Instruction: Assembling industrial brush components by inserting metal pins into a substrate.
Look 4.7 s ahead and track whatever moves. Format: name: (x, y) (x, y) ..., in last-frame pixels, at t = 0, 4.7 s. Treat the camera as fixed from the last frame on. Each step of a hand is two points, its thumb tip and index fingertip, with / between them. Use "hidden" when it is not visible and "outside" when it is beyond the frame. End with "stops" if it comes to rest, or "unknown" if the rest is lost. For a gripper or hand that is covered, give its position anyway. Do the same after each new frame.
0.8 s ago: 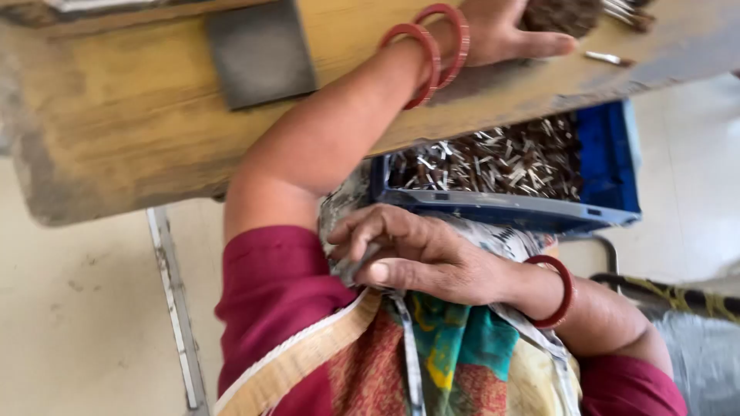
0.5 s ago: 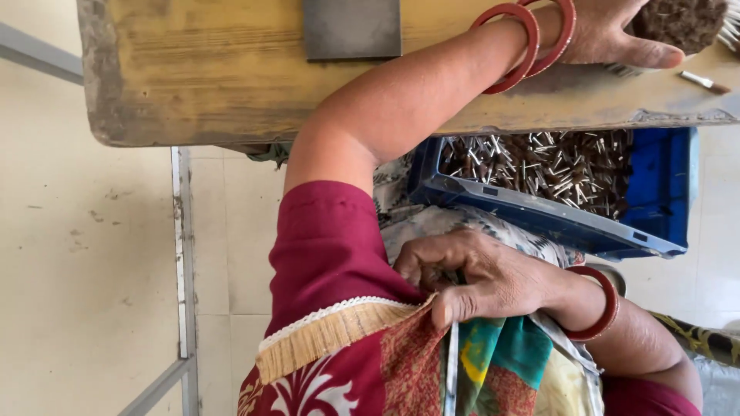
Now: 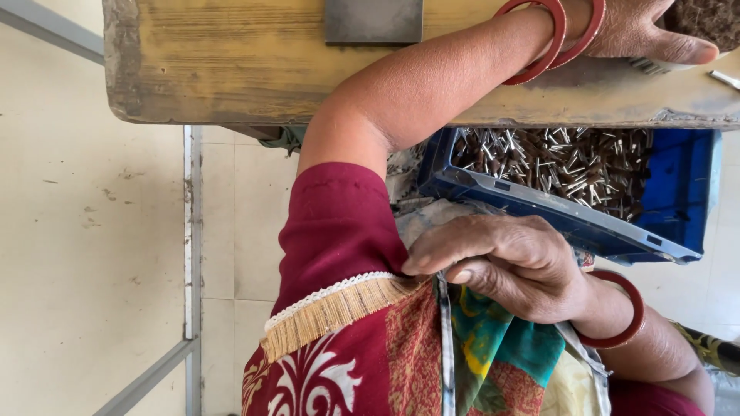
ring-bound bundle of brown brush heads: (705, 21) outside
left hand: (696, 63)/(681, 17) (615, 49)/outside

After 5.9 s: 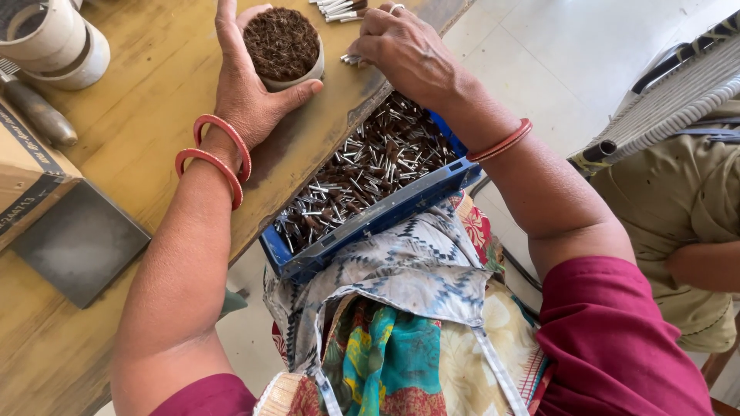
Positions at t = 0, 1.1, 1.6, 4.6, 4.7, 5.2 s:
small brush head with metal ferrule: (350, 59) (326, 78) hidden hidden hidden hidden
left hand: (315, 92)/outside (315, 94)/(226, 0) (323, 91)/(261, 11) (321, 83)/outside (323, 84)/outside (324, 101)/outside
right hand: (362, 54)/(350, 46) (330, 78)/(329, 61) (324, 73)/(332, 69) (273, 87)/outside (262, 106)/(245, 8) (281, 104)/outside

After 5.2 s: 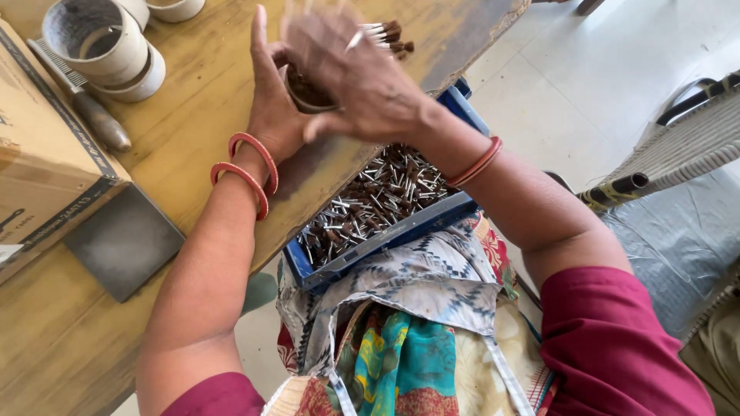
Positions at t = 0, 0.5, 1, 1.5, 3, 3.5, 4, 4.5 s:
ring-bound bundle of brown brush heads: (308, 83) (316, 92) (311, 92) (298, 92) (325, 91) (325, 91) (340, 117) (388, 73)
small brush head with metal ferrule: hidden hidden (366, 43) (366, 43) (371, 61) (375, 68) (379, 77) (383, 88)
left hand: (345, 119)/(244, 21) (315, 120)/(290, 63) (317, 138)/(280, 67) (323, 141)/(301, 60) (122, 59)/(166, 13) unknown
right hand: (308, 119)/(299, 20) (336, 122)/(304, 45) (333, 137)/(312, 49) (329, 121)/(295, 93) (384, 62)/(391, 62) (348, 75)/(348, 60) (358, 81)/(370, 72) (383, 89)/(376, 87)

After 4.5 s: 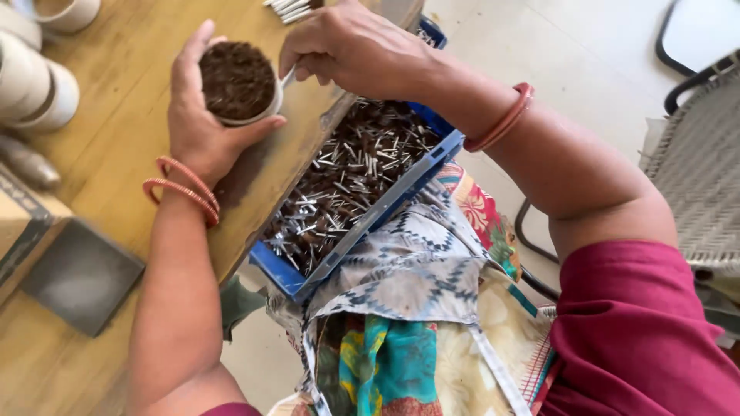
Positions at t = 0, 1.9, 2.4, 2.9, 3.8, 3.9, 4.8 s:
ring-bound bundle of brown brush heads: (240, 83) (171, 122) (179, 115) (186, 124) (147, 164) (161, 148) (93, 160)
left hand: (283, 123)/(199, 34) (262, 113)/(141, 44) (269, 119)/(117, 38) (243, 134)/(181, 51) (205, 161)/(151, 101) (191, 163)/(133, 87) unknown

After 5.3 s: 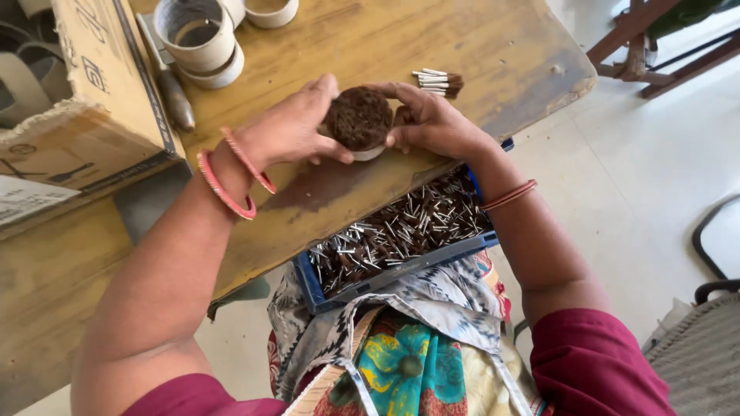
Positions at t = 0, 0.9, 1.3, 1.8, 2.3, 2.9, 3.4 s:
ring-bound bundle of brown brush heads: (360, 121) (349, 111) (346, 74) (359, 100) (346, 100) (307, 101) (298, 120)
left hand: (346, 153)/(334, 93) (329, 147)/(323, 86) (338, 112)/(336, 16) (340, 133)/(333, 74) (347, 147)/(342, 58) (297, 140)/(286, 73) (313, 155)/(301, 116)
right hand: (382, 152)/(366, 80) (369, 148)/(354, 67) (363, 127)/(343, 24) (381, 134)/(369, 65) (358, 143)/(353, 52) (329, 142)/(320, 56) (312, 145)/(305, 83)

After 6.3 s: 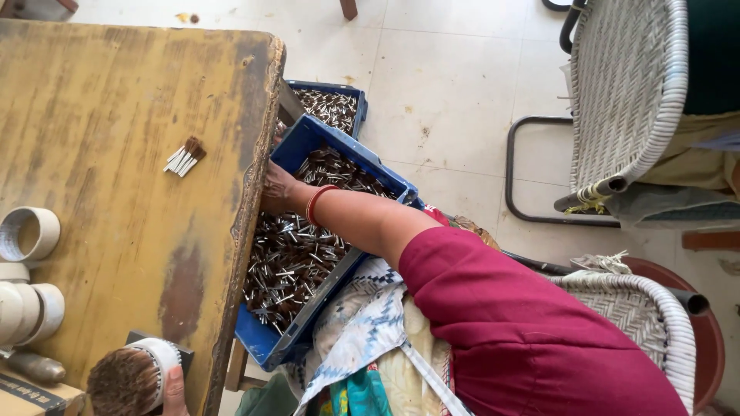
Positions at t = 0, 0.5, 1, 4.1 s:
blue crate of brush heads: (312, 243) (321, 220) (314, 212) (312, 225)
right hand: (247, 199)/(235, 182) (257, 189)/(254, 158) (260, 185)/(257, 149) (237, 125)/(230, 114)

